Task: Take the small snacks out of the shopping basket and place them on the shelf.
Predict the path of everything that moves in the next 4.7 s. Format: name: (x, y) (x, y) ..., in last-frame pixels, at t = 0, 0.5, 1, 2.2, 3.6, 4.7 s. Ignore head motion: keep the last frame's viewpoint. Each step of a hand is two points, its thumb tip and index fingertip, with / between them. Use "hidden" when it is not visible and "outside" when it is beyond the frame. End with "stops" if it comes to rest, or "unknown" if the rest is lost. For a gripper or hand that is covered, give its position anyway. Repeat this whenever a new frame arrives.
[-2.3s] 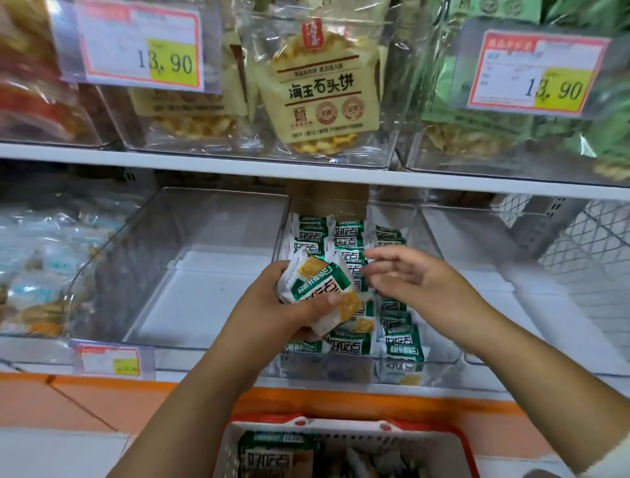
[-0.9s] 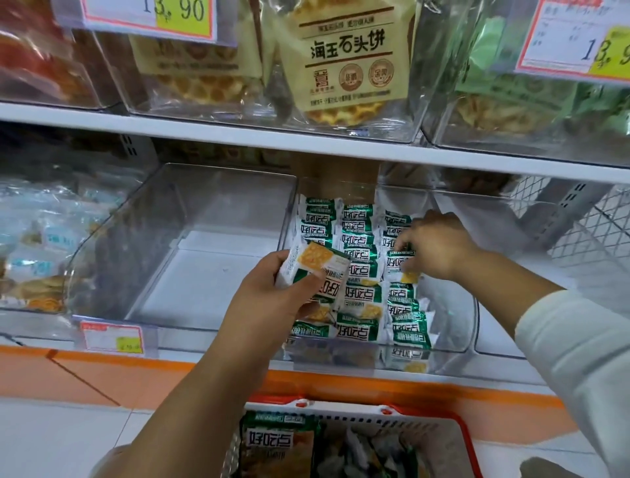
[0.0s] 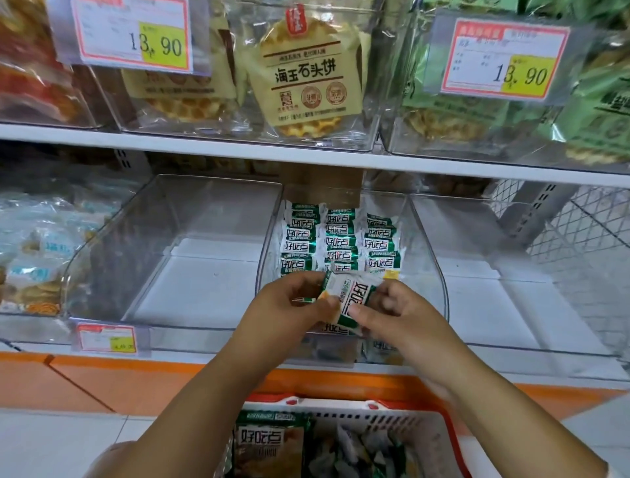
small green-white biscuit packet: (348, 298) (385, 275) (384, 277) (384, 277) (384, 277) hidden
small green-white biscuit packet: hidden hidden hidden hidden (435, 345) (397, 278)
small green-white biscuit packet: hidden hidden hidden hidden (439, 396) (309, 309)
small green-white biscuit packet: hidden hidden hidden outside (331, 328) (264, 278)
left hand: (336, 299)/(334, 282) (268, 272)/(263, 247) (263, 278)/(252, 249) outside (340, 348)/(329, 318) (299, 291)/(275, 266)
right hand: (345, 306)/(350, 285) (383, 270)/(373, 251) (394, 253)/(392, 233) outside (433, 358)/(421, 311) (394, 281)/(383, 254)

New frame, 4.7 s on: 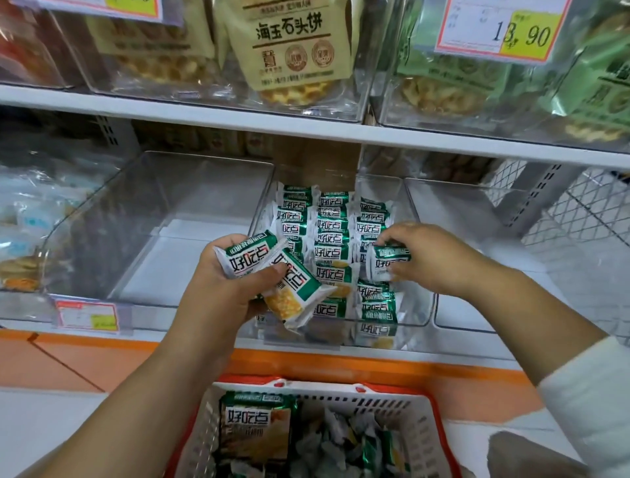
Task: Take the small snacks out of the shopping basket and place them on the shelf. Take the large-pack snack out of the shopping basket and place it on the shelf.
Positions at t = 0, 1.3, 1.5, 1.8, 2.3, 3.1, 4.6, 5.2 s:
small green-white biscuit packet: (388, 262) (375, 259) (375, 259) hidden hidden hidden hidden hidden
small green-white biscuit packet: (294, 289) (381, 294) (380, 293) (378, 296) hidden hidden hidden hidden
small green-white biscuit packet: (248, 256) (275, 279) (286, 281) (313, 296) (399, 284) (384, 316) stops
large green walnut biscuit pack: (256, 428) (256, 428) (256, 428) (256, 428) (256, 428) (256, 428) (225, 417) (221, 414)
left hand: (284, 270)/(261, 245) (292, 280)/(281, 260) (296, 282)/(290, 261) (324, 290)/(317, 290) (278, 276)/(272, 237) (225, 305)/(231, 268) (210, 433)/(206, 424) (204, 430)/(198, 417)
right hand: (385, 264)/(374, 237) (383, 293)/(368, 264) (380, 291)/(368, 263) (362, 278)/(355, 251) (404, 282)/(400, 254) (388, 300)/(381, 280) outside outside

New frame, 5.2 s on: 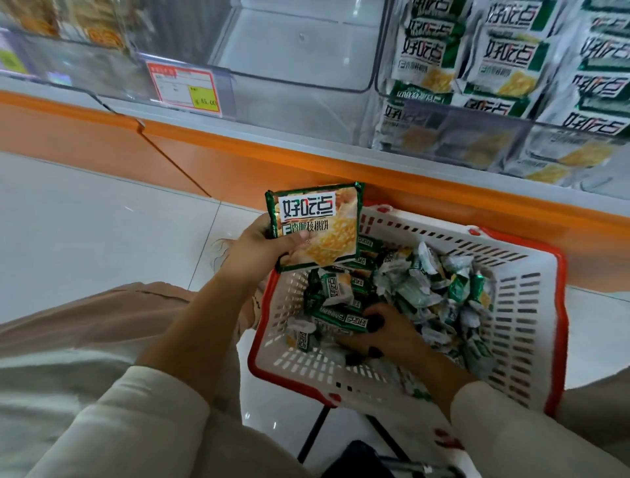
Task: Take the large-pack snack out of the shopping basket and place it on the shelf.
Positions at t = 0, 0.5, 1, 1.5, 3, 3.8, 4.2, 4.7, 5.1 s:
large green walnut biscuit pack: (317, 227) (316, 176) (156, 17) (180, 42) outside stops
large green walnut biscuit pack: (341, 320) (423, 303) outside outside outside stops
large green walnut biscuit pack: hidden hidden hidden hidden hidden (333, 308) (348, 309) (309, 281) (281, 248)
left hand: (308, 234)/(300, 223) (294, 178)/(293, 160) outside outside (156, 71)/(118, 4) (307, 316)/(309, 291) (327, 329)/(324, 288) (300, 279)/(288, 266) (270, 244)/(258, 241)
right hand: (351, 335)/(362, 316) (440, 254)/(442, 231) outside outside outside (344, 321)/(361, 294) (369, 317)/(376, 299) (369, 273)/(366, 275) (341, 305)/(355, 278)

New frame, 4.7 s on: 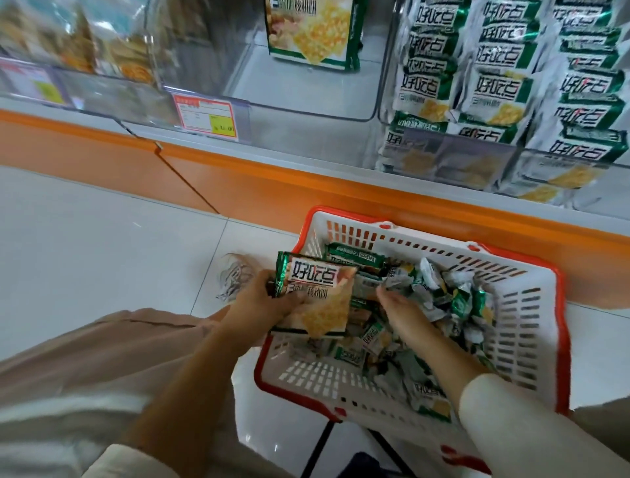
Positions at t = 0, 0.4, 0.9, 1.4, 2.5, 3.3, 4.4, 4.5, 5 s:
large green walnut biscuit pack: (314, 296) (288, 264) (296, 238) (173, 50) (187, 62) (277, 51) (281, 41) stops
large green walnut biscuit pack: hidden (336, 312) (374, 293) (407, 118) outside stops
large green walnut biscuit pack: hidden hidden hidden (345, 282) (345, 282) (345, 282) (346, 285) (355, 284) (283, 245)
left hand: (306, 293)/(294, 281) (278, 259)/(266, 257) (286, 235)/(277, 224) (130, 40)/(136, 26) (147, 41)/(151, 26) (195, 96)/(155, 31) (327, 302)/(317, 259) (338, 307)/(324, 249) (281, 247)/(276, 241)
right hand: (372, 288)/(369, 290) (345, 321)/(358, 294) (397, 286)/(401, 276) (460, 63)/(469, 60) outside (294, 13)/outside (357, 293)/(358, 271) (367, 290)/(366, 265) (364, 276)/(365, 262)

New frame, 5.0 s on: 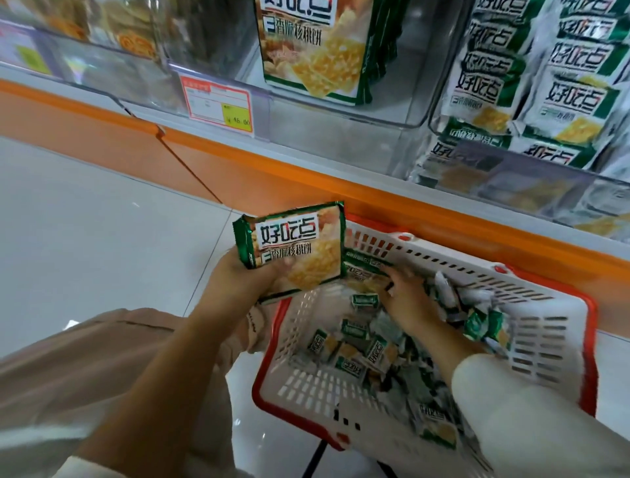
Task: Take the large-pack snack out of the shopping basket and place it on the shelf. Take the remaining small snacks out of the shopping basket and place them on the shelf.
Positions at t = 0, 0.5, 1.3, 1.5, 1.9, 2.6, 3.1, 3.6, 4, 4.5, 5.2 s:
large green walnut biscuit pack: (293, 251) (297, 243) (115, 38) (73, 67) (139, 73) (286, 46) (280, 79) stops
large green walnut biscuit pack: (366, 271) (370, 271) outside outside (304, 54) (291, 17) stops
small green-white biscuit packet: hidden hidden hidden hidden hidden hidden hidden hidden hidden (486, 318) (564, 315)
small green-white biscuit packet: hidden hidden hidden hidden hidden hidden hidden hidden hidden (433, 304) (459, 289)
left hand: (293, 258)/(288, 249) (296, 246)/(289, 236) (61, 33)/(61, 29) (23, 59)/(44, 54) (98, 59)/(102, 42) (215, 105)/(179, 15) (243, 130)/(222, 70) (420, 317)/(409, 305) (467, 299)/(439, 292) (438, 309)/(417, 291) (517, 306)/(444, 282)

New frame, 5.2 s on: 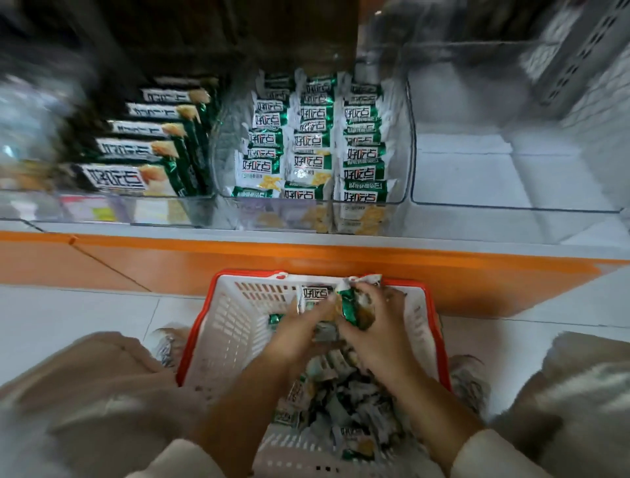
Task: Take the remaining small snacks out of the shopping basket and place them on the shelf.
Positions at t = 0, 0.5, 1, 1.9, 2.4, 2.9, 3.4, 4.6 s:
small green-white biscuit packet: (366, 294) (416, 262) (449, 141) (421, 119) (421, 107) stops
small green-white biscuit packet: (346, 306) (364, 271) (394, 156) (356, 122) (376, 126) (433, 131) (409, 141) (421, 136)
small green-white biscuit packet: (315, 300) (318, 252) (359, 133) (310, 107) (328, 107) (338, 144) (340, 127) (337, 126)
left hand: (340, 298)/(317, 300) (377, 280)/(367, 268) (419, 163)/(365, 145) (357, 122)/(344, 136) (377, 118)/(359, 136) (371, 126)/(333, 147) (405, 124)/(357, 138) (369, 118)/(325, 122)
right hand: (334, 320)/(347, 284) (404, 262)/(423, 223) (428, 144)/(458, 91) (427, 122)/(445, 99) (442, 94)/(439, 56) (427, 127)/(425, 100) (404, 132)/(395, 124) (425, 146)/(428, 119)

